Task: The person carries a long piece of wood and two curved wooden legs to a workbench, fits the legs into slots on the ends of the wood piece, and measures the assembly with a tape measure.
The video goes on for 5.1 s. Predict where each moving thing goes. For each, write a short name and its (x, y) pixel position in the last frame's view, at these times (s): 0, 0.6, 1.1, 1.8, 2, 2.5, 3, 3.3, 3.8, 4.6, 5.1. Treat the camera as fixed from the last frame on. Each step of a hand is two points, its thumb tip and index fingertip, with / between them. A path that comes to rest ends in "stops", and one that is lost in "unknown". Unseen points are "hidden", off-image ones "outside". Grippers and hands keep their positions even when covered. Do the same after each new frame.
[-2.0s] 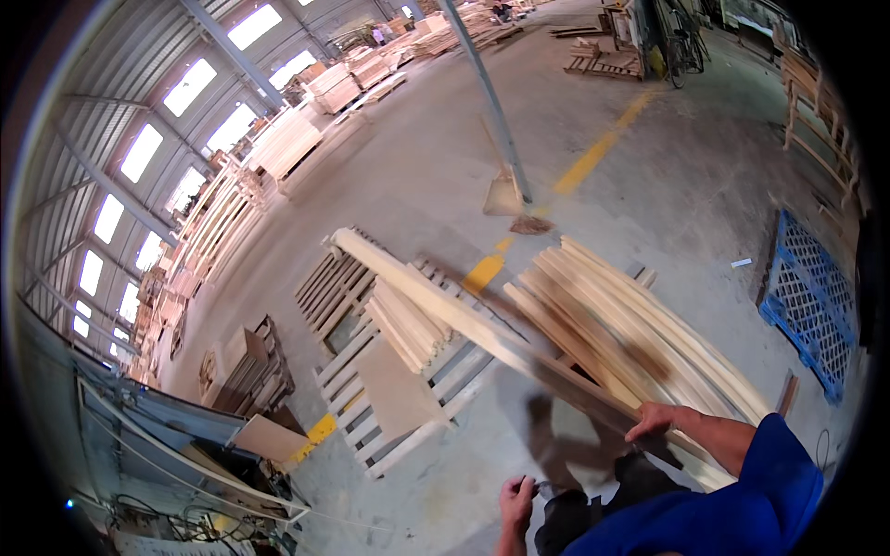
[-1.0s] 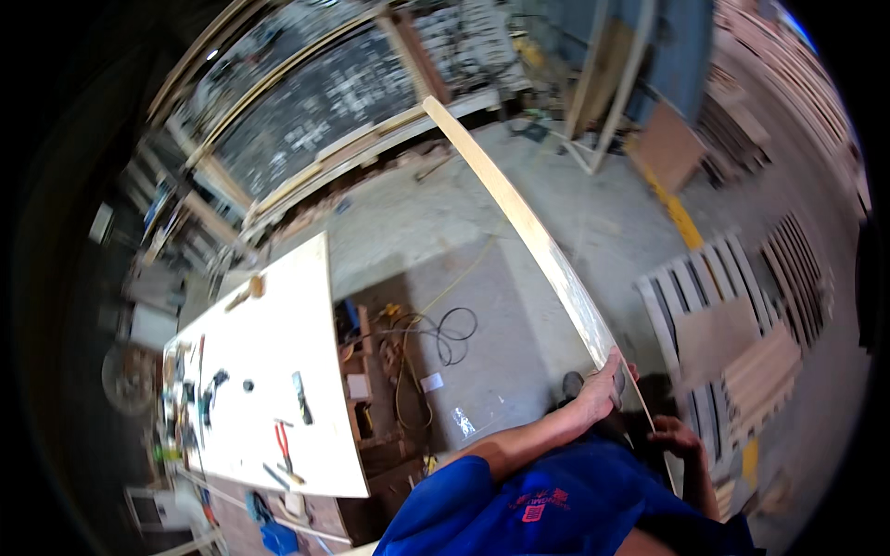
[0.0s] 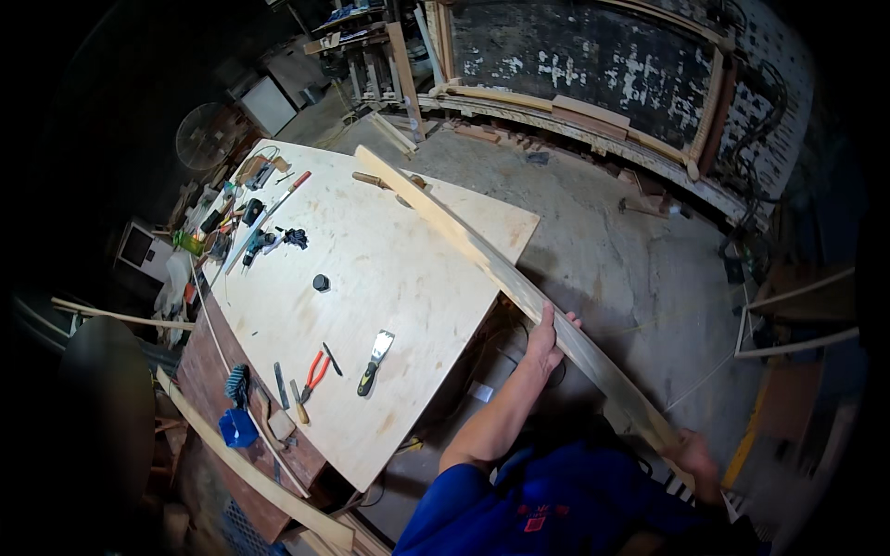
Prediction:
long wooden rail: (521, 289) (543, 231) (493, 207) (454, 204) (454, 205) (456, 202) (452, 207) (452, 207) hidden hidden hidden
left hand: (546, 303)/(560, 309) (574, 267)/(581, 277) (570, 276)/(578, 286) (543, 268)/(548, 274) (533, 268)/(540, 274) (522, 363)/(530, 363) (568, 492)/(572, 488) (599, 512)/(600, 505) (688, 526)/(686, 521) (717, 398)/(712, 395) (785, 390)/(783, 389)
right hand: (659, 452)/(675, 445) (688, 373)/(695, 369) (630, 315)/(638, 311) (626, 320)/(621, 301) (630, 326)/(630, 314) (566, 277)/(562, 267) (646, 304)/(645, 307) (624, 316)/(628, 311) (540, 520)/(545, 512) outside (721, 507)/(717, 504)

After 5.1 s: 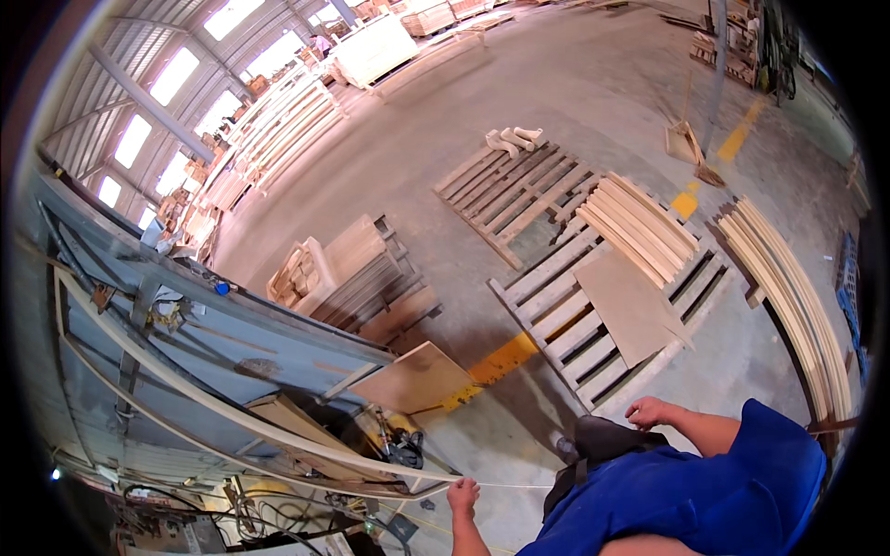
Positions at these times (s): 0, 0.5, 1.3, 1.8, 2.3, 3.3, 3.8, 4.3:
curved wooden leg: (501, 145) (501, 145) (501, 145) (501, 145) (501, 145) (468, 154) (427, 162) (488, 164)
curved wooden leg: (516, 139) (516, 139) (516, 139) (516, 139) (516, 139) (514, 164) (459, 264) (453, 314)
left hand: (471, 479)/(471, 478) (429, 447)/(433, 450) (390, 306)/(390, 308) (392, 202)/(393, 206) (468, 154)/(465, 156) (463, 156)/(463, 166) (424, 161)/(420, 172) (487, 177)/(485, 187)
right hand: (633, 422)/(627, 419) (599, 346)/(600, 350) (523, 264)/(523, 267) (493, 186)/(497, 190) (517, 166)/(518, 169) (506, 174)/(509, 177) (445, 258)/(443, 270) (443, 296)/(443, 313)

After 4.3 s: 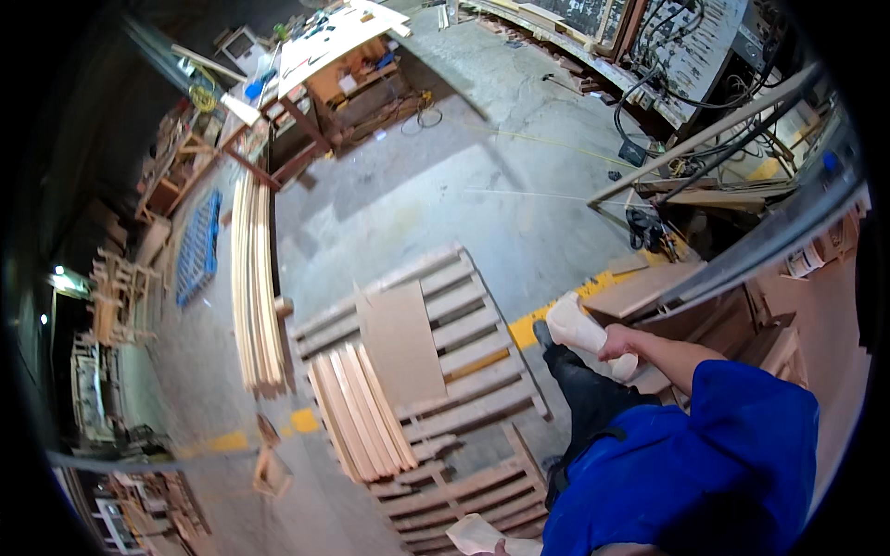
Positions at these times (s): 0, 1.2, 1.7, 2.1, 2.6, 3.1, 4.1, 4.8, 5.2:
long wooden rail: (382, 17) (382, 17) (382, 17) (382, 17) (382, 17) (382, 17) outside stops
curved wooden leg: (487, 539) (430, 74) (437, 16) (390, 19) (362, 39) (354, 26) stops
curved wooden leg: (590, 335) outside outside outside outside outside outside outside outside
wooden mallet: hidden (367, 16) (367, 16) (367, 16) (367, 16) (367, 19) (338, 29) stops
left hand: (497, 523)/(507, 516) (438, 87)/(443, 96) (450, 23)/(448, 31) (399, 23)/(399, 29) (371, 39)/(368, 46) (368, 27)/(360, 29) outside/(357, 1) (340, 9)/(342, 16) (339, 12)/(340, 16)
right hand: (601, 365)/(604, 349) (598, 3)/(588, 15) outside/(553, 4) outside outside outside outside outside outside

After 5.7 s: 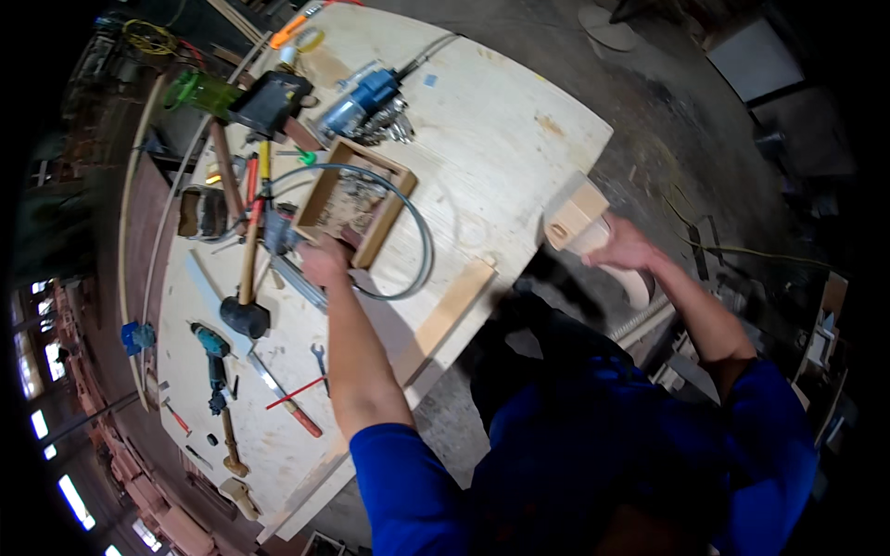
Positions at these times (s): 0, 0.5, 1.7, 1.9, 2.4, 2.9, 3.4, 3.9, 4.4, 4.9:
long wooden rail: (373, 396) (373, 396) (374, 387) (377, 389) (375, 387) (378, 379) (381, 376) (382, 377) (361, 397) (380, 381)
curved wooden leg: (598, 240) (527, 177) (536, 222) (531, 228) (534, 238) (531, 240) (531, 244) (533, 245) (531, 241) (525, 244)
left hand: (323, 233)/(311, 243) (441, 284)/(415, 275) (461, 297)/(436, 291) (461, 295)/(438, 290) (465, 292)/(441, 287) (465, 288)/(437, 280) (464, 291)/(439, 286) (462, 290)/(440, 286) (469, 285)/(443, 280) (461, 294)/(439, 282)
right hand: (590, 261)/(588, 218) (534, 186)/(501, 161) (531, 246)/(549, 195) (535, 256)/(549, 203) (527, 248)/(536, 192) (521, 251)/(530, 189) (522, 256)/(526, 189) (517, 258)/(530, 200) (508, 193)/(502, 188) (500, 178)/(480, 206)

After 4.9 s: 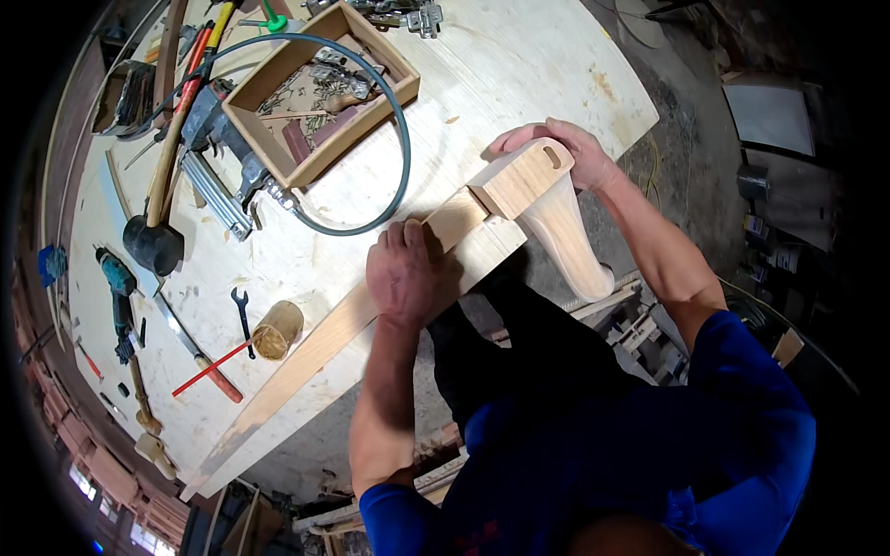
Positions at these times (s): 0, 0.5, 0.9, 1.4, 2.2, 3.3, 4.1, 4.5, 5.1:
long wooden rail: (317, 347) (319, 360) (314, 364) (314, 365) (310, 367) (310, 362) (336, 362) (334, 373) (304, 345)
left hand: (439, 251)/(415, 230) (424, 254)/(411, 236) (425, 253)/(408, 235) (434, 258)/(410, 237) (425, 253)/(408, 242) (456, 243)/(444, 197) (477, 235)/(446, 204) (476, 240)/(451, 201) (465, 289)/(443, 263)
right hand: (542, 120)/(502, 146) (508, 116)/(496, 157) (530, 118)/(508, 151) (501, 119)/(495, 156) (494, 123)/(497, 162) (545, 182)/(514, 141) (521, 241)/(547, 181) (521, 241)/(548, 180) (527, 234)/(556, 162)

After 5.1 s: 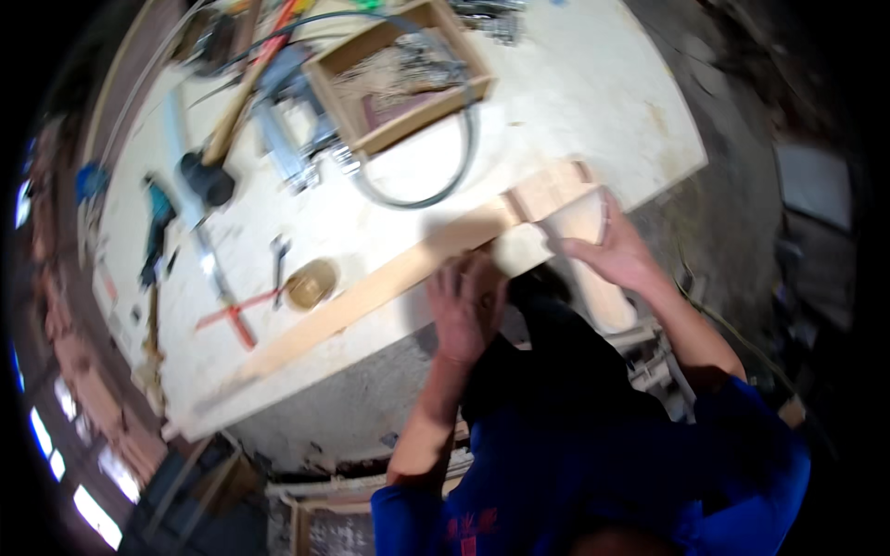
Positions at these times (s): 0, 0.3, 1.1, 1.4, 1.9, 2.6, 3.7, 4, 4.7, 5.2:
long wooden rail: (348, 306) (348, 306) (302, 303) (316, 302) (356, 293) (378, 283) (377, 274) (368, 271) (352, 237) (352, 237)
curved wooden leg: (581, 234) (572, 230) (571, 216) (611, 200) (705, 161) (704, 132) (703, 136) (720, 159) (707, 174) (707, 174)
glue cup with red brush: (311, 284) (311, 284) (311, 284) (311, 284) (311, 284) (311, 284) (311, 284) (311, 284) (300, 250) (268, 180)
left hand: (500, 284)/(486, 254) (460, 343)/(441, 331) (233, 343)/(252, 344) (251, 343)/(268, 341) (313, 307)/(338, 308) (368, 287)/(372, 310) (315, 295)/(335, 301) (331, 295)/(352, 302) (346, 448)/(355, 448) (285, 446)/(288, 442)
right hand: (568, 246)/(606, 187) (597, 231)/(625, 179) (560, 249)/(606, 207) (601, 232)/(632, 203) (689, 190)/(705, 165) (703, 151)/(709, 125) (686, 156)/(699, 128) (666, 156)/(686, 117) (311, 263)/(310, 193) (272, 191)/(286, 171)

